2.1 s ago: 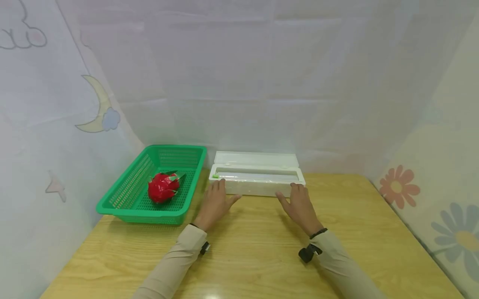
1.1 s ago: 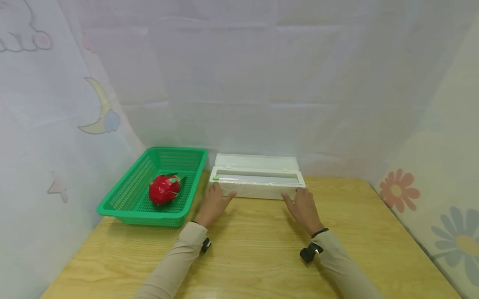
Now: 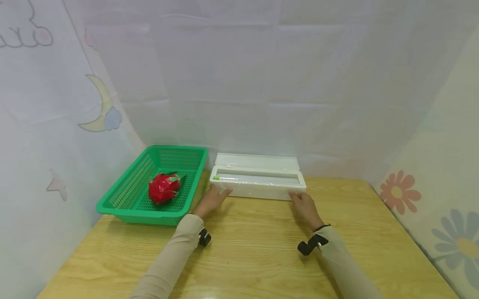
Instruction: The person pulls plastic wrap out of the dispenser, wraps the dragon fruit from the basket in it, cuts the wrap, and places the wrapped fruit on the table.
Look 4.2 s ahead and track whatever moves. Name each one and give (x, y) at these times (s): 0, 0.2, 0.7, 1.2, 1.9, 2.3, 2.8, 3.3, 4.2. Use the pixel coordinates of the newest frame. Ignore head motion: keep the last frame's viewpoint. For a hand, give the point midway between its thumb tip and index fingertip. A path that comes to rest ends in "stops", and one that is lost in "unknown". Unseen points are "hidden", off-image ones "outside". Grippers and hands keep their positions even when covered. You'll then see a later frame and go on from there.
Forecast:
clear plastic wrap sheet: (258, 187) (258, 187) (258, 188) (258, 188) (259, 188) (259, 187) (259, 185) (260, 180) (260, 176)
left hand: (227, 188) (229, 194) (230, 190) (230, 189) (229, 187) (229, 185) (229, 183) (230, 176) (229, 169)
right hand: (299, 199) (298, 198) (296, 194) (296, 195) (299, 192) (299, 190) (300, 188) (299, 178) (300, 172)

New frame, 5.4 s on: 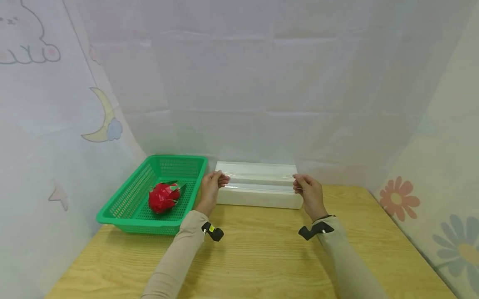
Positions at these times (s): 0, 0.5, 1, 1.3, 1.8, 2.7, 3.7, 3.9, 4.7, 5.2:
left hand: (228, 173) (227, 172) (227, 171) (227, 171) (227, 169) (226, 166) (225, 164) stops
right hand: (301, 176) (301, 174) (302, 173) (302, 172) (303, 172) (304, 169) (306, 167) stops

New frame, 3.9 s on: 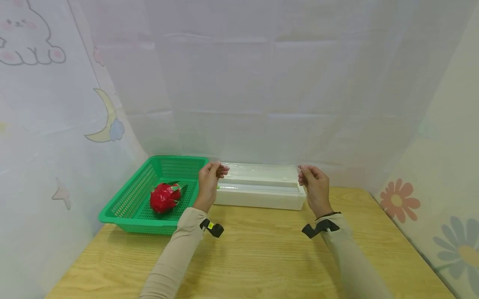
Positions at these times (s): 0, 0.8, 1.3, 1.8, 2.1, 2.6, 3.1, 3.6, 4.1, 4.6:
right hand: (306, 167) (307, 166) (308, 166) (310, 165) (311, 164) (312, 163) (310, 162) (311, 161) stops

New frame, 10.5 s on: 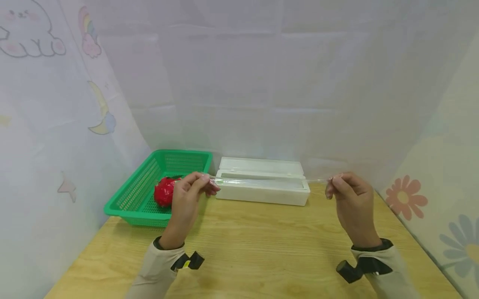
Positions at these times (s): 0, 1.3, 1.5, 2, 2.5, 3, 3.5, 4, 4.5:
clear plastic wrap sheet: (267, 179) (275, 213) (273, 219) (265, 231) (262, 237) stops
left hand: (215, 179) (245, 256) (233, 268) (212, 273) (208, 279) (211, 272) stops
right hand: (339, 183) (356, 217) (348, 231) (334, 270) (322, 290) (312, 282) (307, 284) (308, 282) (313, 279)

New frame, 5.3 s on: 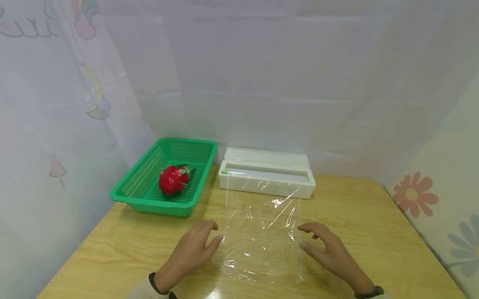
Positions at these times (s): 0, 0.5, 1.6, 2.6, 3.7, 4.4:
left hand: (224, 236) (225, 220) (213, 196) (202, 184) (191, 174) (186, 170)
right hand: (305, 238) (294, 223) (279, 203) (271, 196) (260, 189) (252, 186)

